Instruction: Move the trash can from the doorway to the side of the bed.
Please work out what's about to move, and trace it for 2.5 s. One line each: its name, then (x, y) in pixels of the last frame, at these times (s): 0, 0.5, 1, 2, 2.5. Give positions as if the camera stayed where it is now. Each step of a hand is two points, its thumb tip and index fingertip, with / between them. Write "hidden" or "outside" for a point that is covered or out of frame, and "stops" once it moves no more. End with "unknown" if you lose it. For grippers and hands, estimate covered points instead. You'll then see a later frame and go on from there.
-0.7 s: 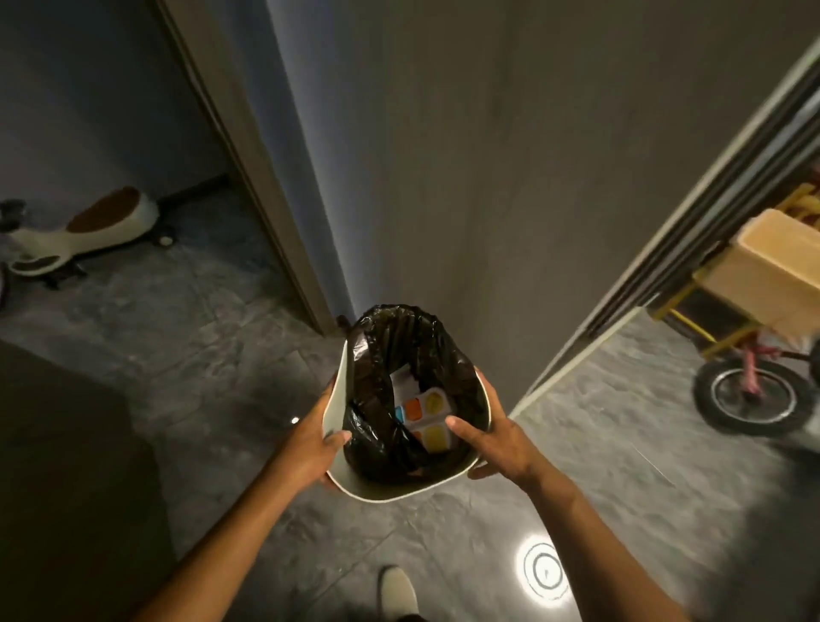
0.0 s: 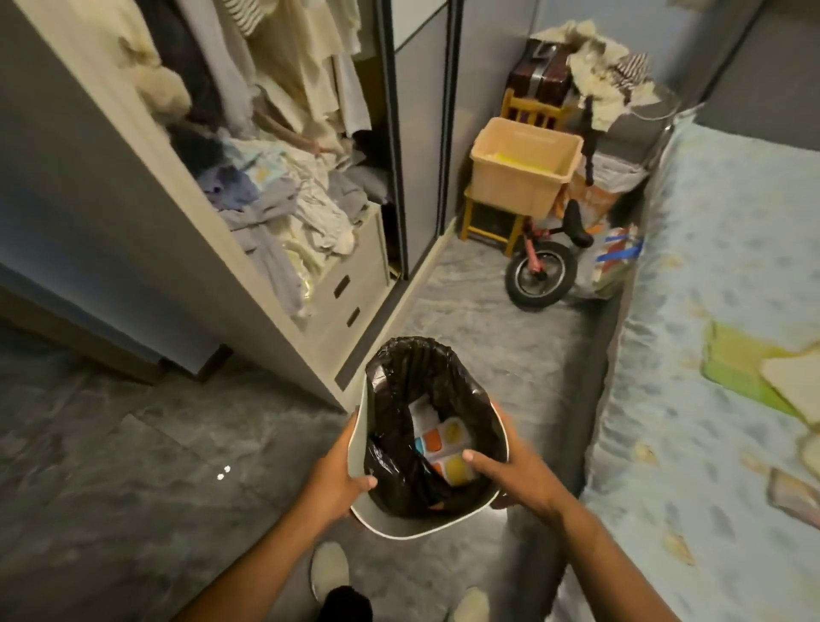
white trash can with black liner: (427, 437) (553, 323) (597, 262) (573, 306) (574, 312)
left hand: (373, 482)/(366, 409) (499, 345)/(504, 283) (553, 276)/(565, 231) (540, 303)/(551, 283) (543, 308)/(554, 283)
right hand: (464, 456)/(488, 394) (583, 345)/(623, 315) (616, 279)/(654, 264) (574, 324)/(604, 318) (574, 333)/(603, 329)

